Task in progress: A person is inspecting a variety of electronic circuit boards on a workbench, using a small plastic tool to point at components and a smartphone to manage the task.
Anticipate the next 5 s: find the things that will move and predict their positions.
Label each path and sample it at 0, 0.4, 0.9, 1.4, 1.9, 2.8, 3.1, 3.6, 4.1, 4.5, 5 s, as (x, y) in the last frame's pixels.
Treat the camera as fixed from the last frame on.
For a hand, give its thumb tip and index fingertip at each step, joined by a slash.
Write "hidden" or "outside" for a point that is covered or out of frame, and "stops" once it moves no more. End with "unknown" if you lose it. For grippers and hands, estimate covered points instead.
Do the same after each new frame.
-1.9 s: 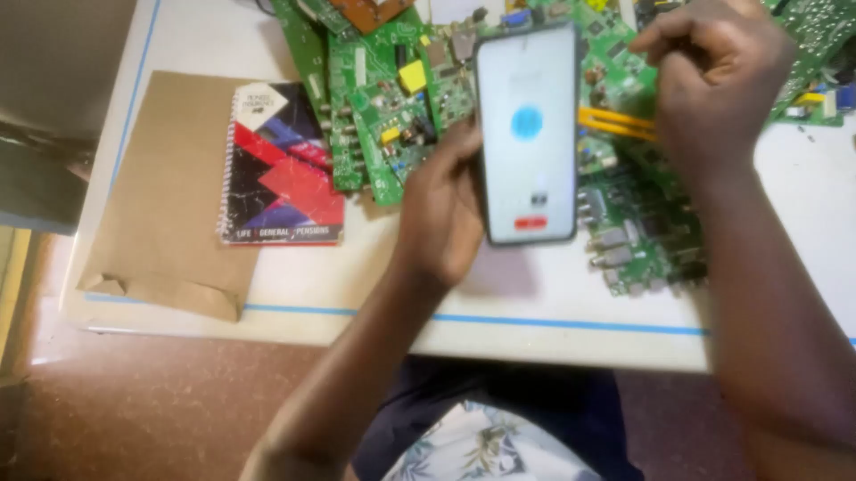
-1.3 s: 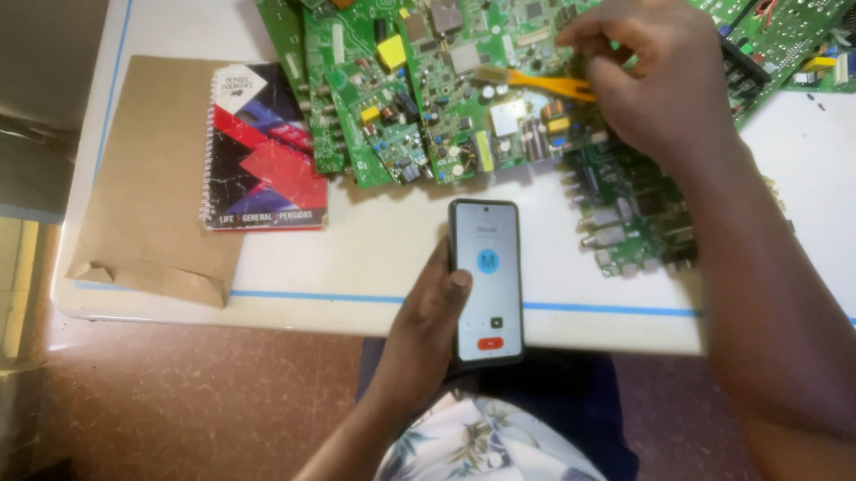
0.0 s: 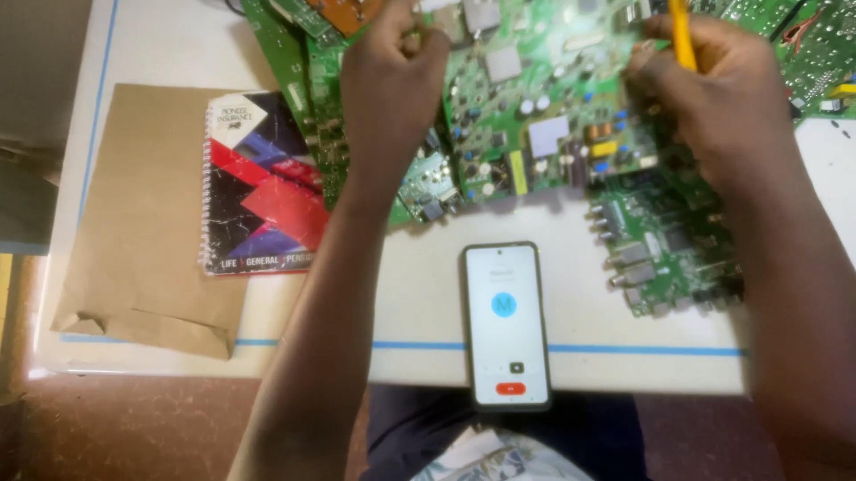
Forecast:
yellow toothbrush: (683, 43) (697, 44) outside (670, 27) (681, 30) (667, 31) (654, 52) (621, 101) (618, 108) (651, 69) (629, 124)
green circuit board with silver heatsinks: (538, 77) (535, 57) (556, 72) (555, 70) (561, 75) (559, 75) (560, 75) (557, 75) stops
left hand: (431, 37)/(436, 50) (478, 60)/(468, 7) (502, 68)/(445, 18) (501, 78)/(443, 19) (506, 80)/(454, 6) (505, 81)/(452, 9) (510, 79)/(466, 1) (507, 79)/outside (503, 80)/outside (501, 81)/(491, 15) (505, 76)/(461, 2)
right hand: (638, 56)/(637, 31) (644, 46)/(653, 13) (716, 1)/outside (689, 16)/(671, 16) (745, 49)/(683, 17) (666, 24)/(657, 26) (653, 49)/(642, 38) (613, 95)/(599, 90) (618, 104)/(605, 96) (663, 71)/(648, 65) (623, 122)/(607, 112)

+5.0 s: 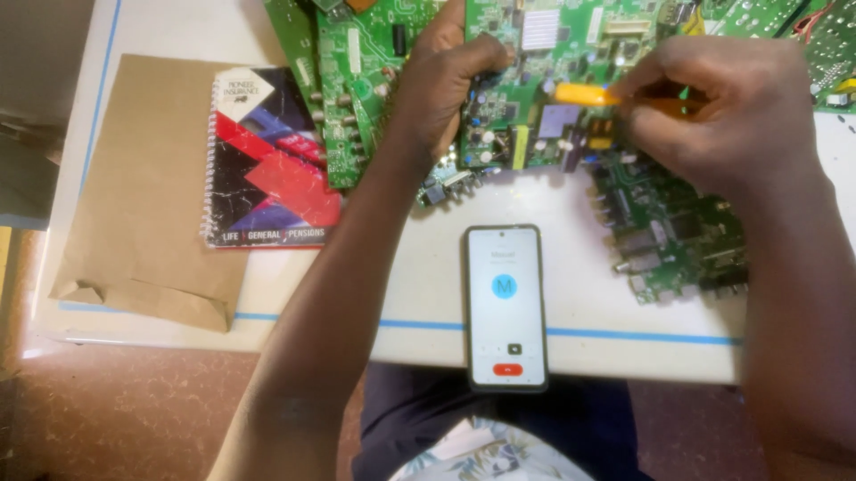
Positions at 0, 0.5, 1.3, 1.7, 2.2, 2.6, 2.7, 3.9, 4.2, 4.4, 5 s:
yellow toothbrush: (638, 100) (626, 117) (597, 130) (596, 99) (589, 102) (584, 101) (545, 106) (529, 129) (530, 127) (528, 123) (700, 19)
left hand: (516, 48)/outside (513, 47)/outside (513, 48)/outside (508, 52)/(504, 22) (506, 54)/outside (512, 49)/outside (514, 48)/outside (516, 47)/outside (514, 49)/outside (517, 45)/outside (510, 43)/outside
right hand: (633, 99)/(616, 88) (616, 123)/(600, 112) (583, 140)/(574, 121) (587, 99)/(574, 88) (572, 103)/(570, 93) (566, 100)/(566, 91) (542, 107)/(546, 104) (533, 135)/(535, 136) (537, 127)/(536, 124) (536, 124)/(530, 124) (675, 3)/outside

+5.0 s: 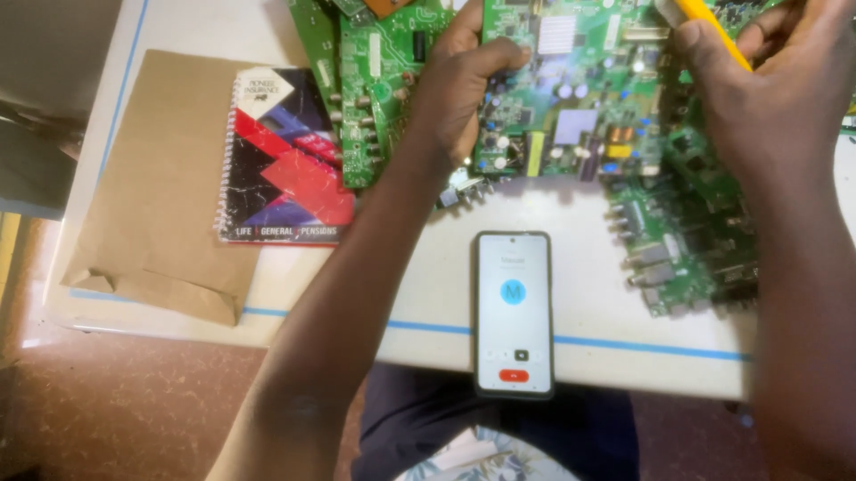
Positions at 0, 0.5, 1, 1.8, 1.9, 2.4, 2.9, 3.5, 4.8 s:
yellow toothbrush: (718, 36) (758, 46) (743, 53) (739, 50) (739, 50) (736, 52) (737, 53) (738, 53) (743, 46)
green circuit board with silver heatsinks: (580, 59) (608, 41) (609, 52) (608, 44) (608, 44) (608, 46) (608, 46) (608, 47) (618, 36)
left hand: (531, 52)/outside (547, 64)/outside (521, 71)/(523, 10) (528, 54)/(521, 18) (528, 57)/(527, 25) (529, 57)/(526, 11) (528, 59)/(532, 16) (526, 59)/(536, 54) (521, 58)/(526, 21)
right hand: (694, 19)/(774, 8) (687, 49)/(707, 55) (692, 35)/(707, 9) (694, 43)/(706, 47) (694, 42)/(700, 44) (694, 45)/(701, 48) (691, 45)/(704, 51) (692, 44)/(707, 51) (696, 42)/(692, 36)

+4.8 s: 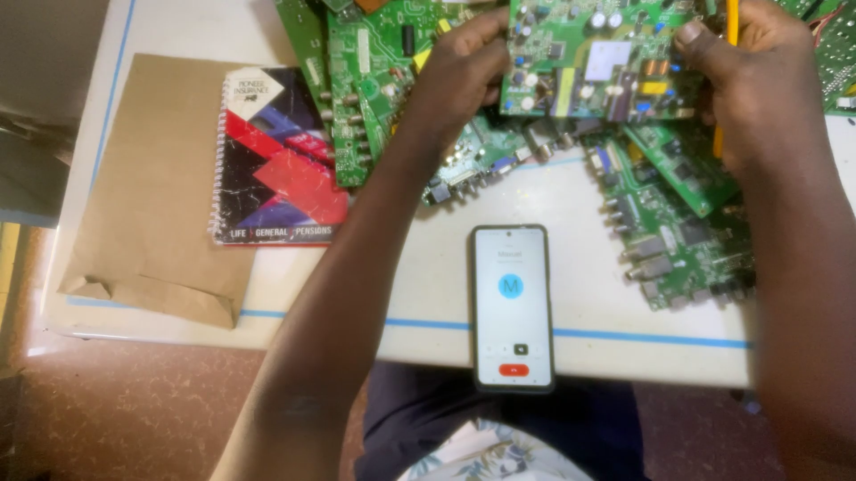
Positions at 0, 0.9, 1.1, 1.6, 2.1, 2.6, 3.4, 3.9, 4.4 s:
black smartphone: (512, 307) (512, 307) (512, 307) (512, 307) (512, 307) (512, 307) (512, 307) (512, 307) (516, 324)
yellow toothbrush: (732, 32) (730, 32) (731, 30) (732, 34) (731, 39) (730, 40) (730, 42) (719, 128) hidden
green circuit board with silver heatsinks: (605, 27) (609, 14) (606, 11) (607, 18) (602, 36) (602, 42) (601, 45) (603, 49) (598, 54)
left hand: (508, 52)/(512, 14) (521, 60)/(513, 12) (517, 55)/(511, 10) (514, 50)/(508, 15) (517, 62)/(518, 24) (511, 59)/(518, 63) (511, 57)/(505, 73) (500, 65)/(493, 79) (578, 264)/(518, 233)
right hand: (684, 30)/(680, 23) (681, 27)/(689, 42) (679, 28)/(686, 39) (678, 29)/(697, 47) (681, 30)/outside (683, 33)/outside (684, 32)/(710, 14) (679, 41)/(738, 42) (668, 42)/(721, 39)

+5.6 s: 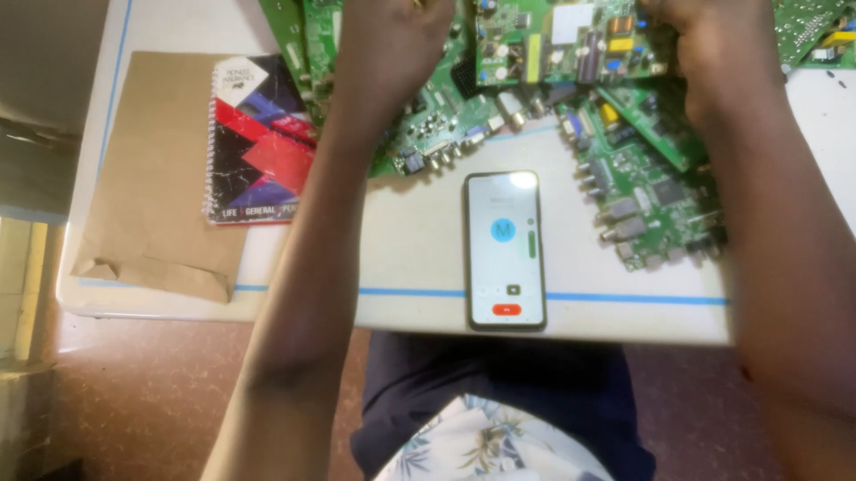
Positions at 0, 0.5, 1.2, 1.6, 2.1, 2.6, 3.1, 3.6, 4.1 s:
yellow toothbrush: hidden hidden (569, 34) (553, 52) (555, 51) (577, 53) (573, 74) (554, 88) (624, 63)
green circuit board with silver heatsinks: (572, 13) (549, 9) outside (547, 6) (543, 10) (551, 14) stops
left hand: outside/(420, 33) (486, 14)/outside (514, 71)/(516, 18) (501, 86)/(479, 19) (502, 86)/(473, 17) (503, 89)/(475, 16) (491, 93)/(500, 13) (489, 81)/(493, 13) (493, 86)/(507, 10)

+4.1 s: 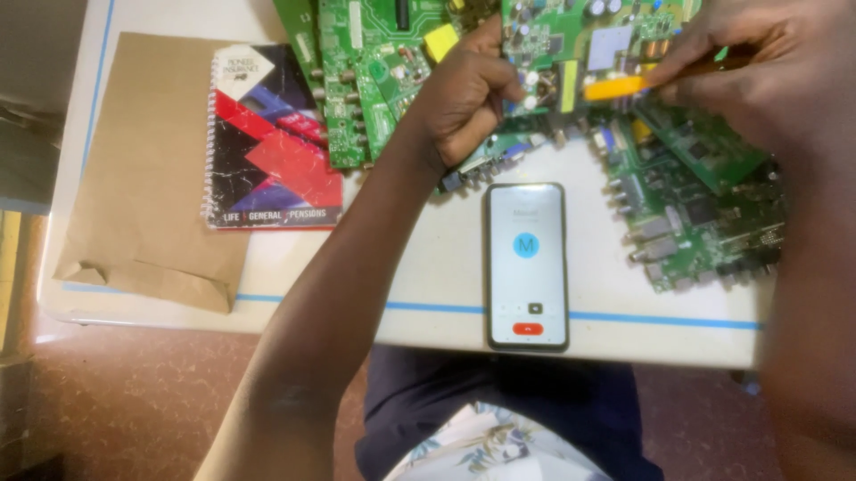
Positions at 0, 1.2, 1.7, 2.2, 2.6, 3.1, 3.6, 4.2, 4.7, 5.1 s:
yellow toothbrush: (671, 77) (693, 29) (660, 56) (665, 30) (641, 49) (685, 14) (646, 27) (688, 5) (778, 2) (723, 1)
green circuit board with silver heatsinks: (597, 19) (594, 19) (596, 19) (583, 30) (592, 22) (594, 22) (595, 15) (602, 20) stops
left hand: (525, 95)/(542, 11) (522, 94)/(536, 10) (523, 96)/(534, 13) (524, 97)/outside (525, 97)/(535, 8) (526, 94)/(543, 4) (523, 99)/(547, 29) (524, 99)/(546, 31) (525, 103)/(547, 32) (524, 104)/(538, 51)
right hand: (657, 72)/(656, 58) (695, 37)/(694, 29) (645, 58)/(655, 39) (652, 40)/(658, 21) (637, 44)/(638, 28) (689, 16)/(705, 5) (674, 33)/(650, 22) (746, 25)/outside outside unknown

